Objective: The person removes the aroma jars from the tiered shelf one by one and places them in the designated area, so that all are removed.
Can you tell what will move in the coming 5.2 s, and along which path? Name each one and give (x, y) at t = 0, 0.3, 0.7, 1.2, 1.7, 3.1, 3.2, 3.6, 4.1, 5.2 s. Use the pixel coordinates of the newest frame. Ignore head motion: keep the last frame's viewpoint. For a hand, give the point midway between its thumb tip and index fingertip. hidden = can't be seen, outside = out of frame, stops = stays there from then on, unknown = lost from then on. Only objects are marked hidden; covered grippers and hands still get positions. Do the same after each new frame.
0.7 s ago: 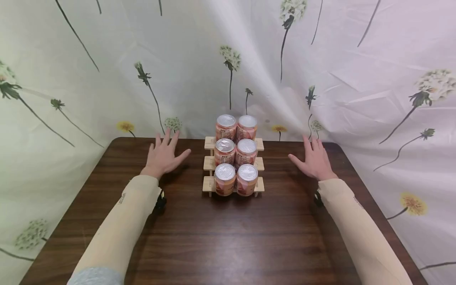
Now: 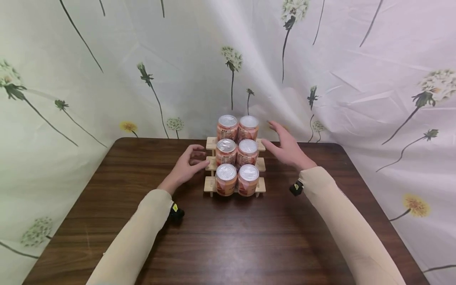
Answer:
orange can with silver lid: (248, 127) (248, 127) (248, 128) (249, 128) (257, 127) (277, 155) stops
left hand: (197, 154) (202, 161) stops
right hand: (256, 130) (245, 125) (239, 126) (239, 125) (247, 124) (268, 153) (268, 154) (269, 154) (271, 141) (226, 122)

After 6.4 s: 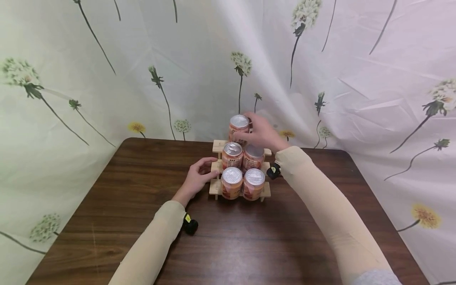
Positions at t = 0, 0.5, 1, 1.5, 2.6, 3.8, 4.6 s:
orange can with silver lid: (239, 128) (267, 125) (299, 135) (311, 146) (303, 164) stops
right hand: (228, 127) (257, 121) (290, 131) (303, 142) (297, 160) (290, 143) (244, 153)

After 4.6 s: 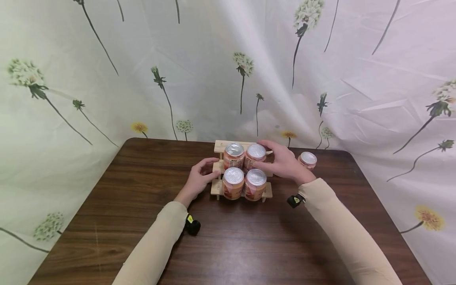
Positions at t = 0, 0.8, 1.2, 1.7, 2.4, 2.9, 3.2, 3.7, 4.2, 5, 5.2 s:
orange can with silver lid: (255, 156) (259, 155) (271, 152) (290, 155) (294, 173) (289, 180) stops
right hand: (245, 154) (249, 154) (262, 148) (281, 151) (285, 170) (281, 177) (280, 177) (280, 176) (281, 174) (253, 153) (241, 151)

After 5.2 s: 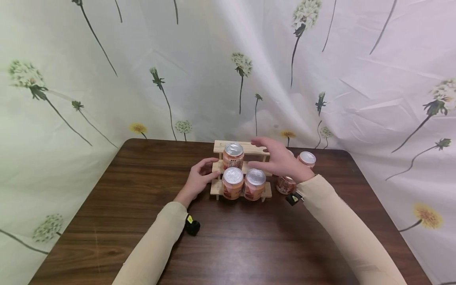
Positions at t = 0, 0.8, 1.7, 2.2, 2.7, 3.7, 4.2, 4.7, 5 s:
orange can with silver lid: (234, 156) (233, 155) (239, 151) (261, 146) (284, 149) (318, 162) (319, 170) (311, 181) (310, 182)
right hand: (240, 151) (221, 153) (228, 150) (249, 142) (273, 145) (309, 157) (310, 166) (304, 177) (302, 178)

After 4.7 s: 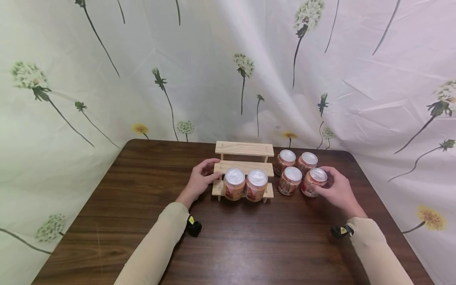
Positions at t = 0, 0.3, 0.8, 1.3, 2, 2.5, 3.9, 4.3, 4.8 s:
orange can with silver lid: (256, 185) (256, 185) (256, 185) (256, 185) (256, 185) (256, 185) (280, 195) (290, 201) (294, 204)
right hand: (306, 178) (304, 178) (303, 179) (303, 178) (276, 172) (247, 180) (269, 192) (279, 196) (284, 199)

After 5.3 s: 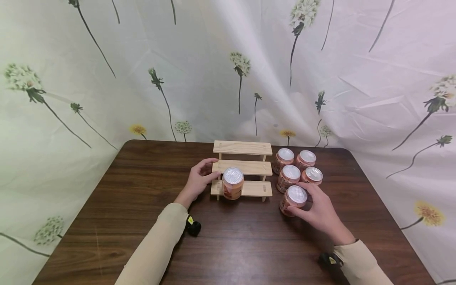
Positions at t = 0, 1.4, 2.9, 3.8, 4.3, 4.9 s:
orange can with silver lid: (233, 184) (233, 184) (237, 184) (321, 177) (329, 189) (318, 200)
right hand: (283, 195) (253, 179) (225, 180) (310, 173) (319, 185) (308, 196)

